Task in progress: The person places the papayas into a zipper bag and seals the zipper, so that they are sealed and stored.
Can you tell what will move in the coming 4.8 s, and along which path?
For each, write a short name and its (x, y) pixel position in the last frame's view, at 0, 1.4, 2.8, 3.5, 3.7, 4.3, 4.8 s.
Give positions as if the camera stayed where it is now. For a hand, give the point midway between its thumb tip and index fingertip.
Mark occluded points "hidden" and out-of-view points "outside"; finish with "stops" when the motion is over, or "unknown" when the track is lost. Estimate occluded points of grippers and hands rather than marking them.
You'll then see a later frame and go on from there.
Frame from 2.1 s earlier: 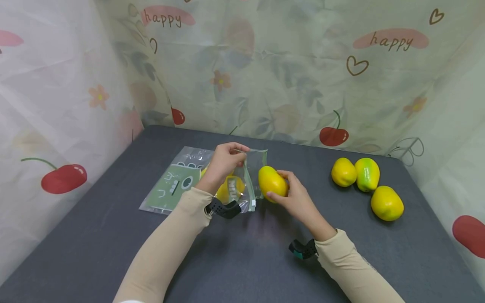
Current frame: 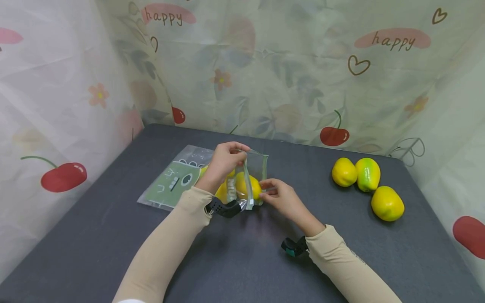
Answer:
right hand: (259, 188) (270, 188) (365, 172) (389, 184) (391, 186) (388, 192) (387, 193)

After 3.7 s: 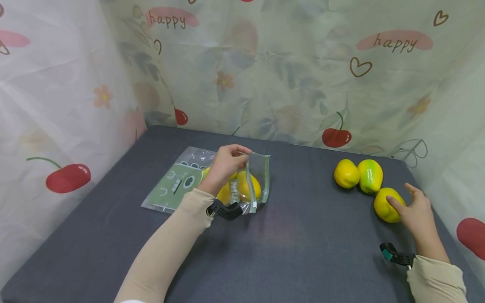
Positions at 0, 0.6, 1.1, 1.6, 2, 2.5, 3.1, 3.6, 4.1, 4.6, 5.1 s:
plump yellow papaya: (389, 205) (388, 205) (388, 206) (395, 198) (391, 189) (378, 184) (363, 183) (346, 183) (331, 180) (312, 181) (294, 184)
right hand: (394, 187) (391, 193) (390, 194) (397, 189) (392, 181) (379, 176) (362, 175) (344, 174) (330, 173) (310, 174) (293, 177)

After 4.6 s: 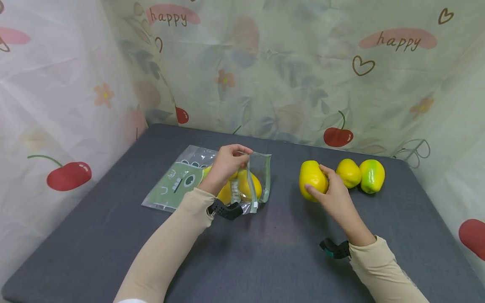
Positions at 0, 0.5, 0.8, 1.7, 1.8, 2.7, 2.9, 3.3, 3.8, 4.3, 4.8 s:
plump yellow papaya: (313, 181) (295, 183) (287, 187) (273, 190) (271, 190) (260, 187) (254, 186) (247, 186) stops
right hand: (311, 174) (294, 177) (286, 181) (271, 186) (270, 185) (264, 185) (262, 186) (257, 189) (256, 191) (263, 189) (284, 181)

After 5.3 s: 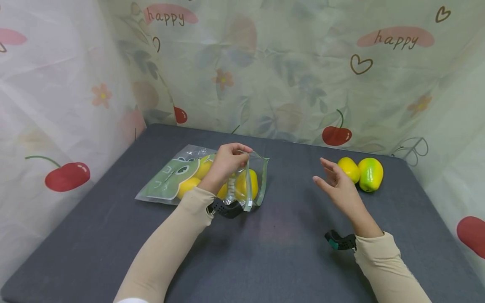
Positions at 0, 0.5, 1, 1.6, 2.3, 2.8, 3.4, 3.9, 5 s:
yellow papaya: (348, 171) (348, 171) (348, 171) (347, 172) (342, 171) (341, 170) (334, 173) (322, 170) (291, 177)
right hand: (314, 166) (341, 163) (348, 163) (343, 163) (339, 164) (338, 164) (332, 167) (320, 164) (290, 173)

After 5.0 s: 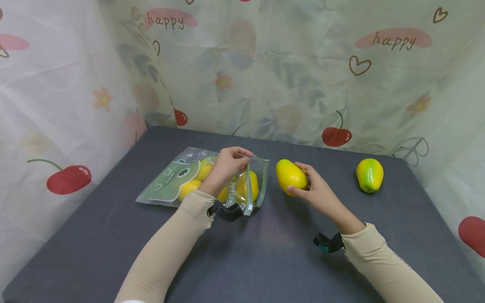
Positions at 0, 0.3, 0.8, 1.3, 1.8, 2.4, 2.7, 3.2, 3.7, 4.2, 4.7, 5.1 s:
yellow papaya: (291, 178) (282, 185) (272, 192) (264, 194) (257, 194) (245, 190) (240, 189) stops
right hand: (290, 174) (280, 182) (272, 189) (264, 190) (259, 191) (254, 189) (253, 192) (252, 194) (254, 194) (278, 176) (323, 154) (351, 151)

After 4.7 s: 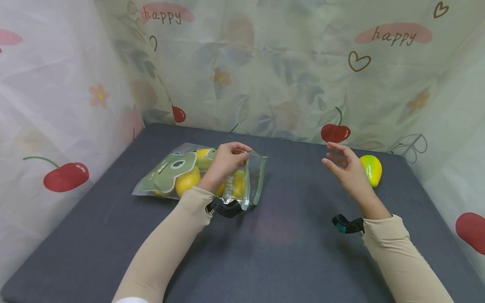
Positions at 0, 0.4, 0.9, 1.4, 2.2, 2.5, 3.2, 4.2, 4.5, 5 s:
green-yellow papaya: (371, 171) (371, 171) (371, 171) (368, 171) (368, 171) (366, 171) (350, 168) (306, 173) (297, 177) (283, 186)
right hand: (322, 151) (349, 149) (368, 155) (371, 163) (370, 169) (368, 169) (352, 165) (310, 171) (300, 175) (285, 183)

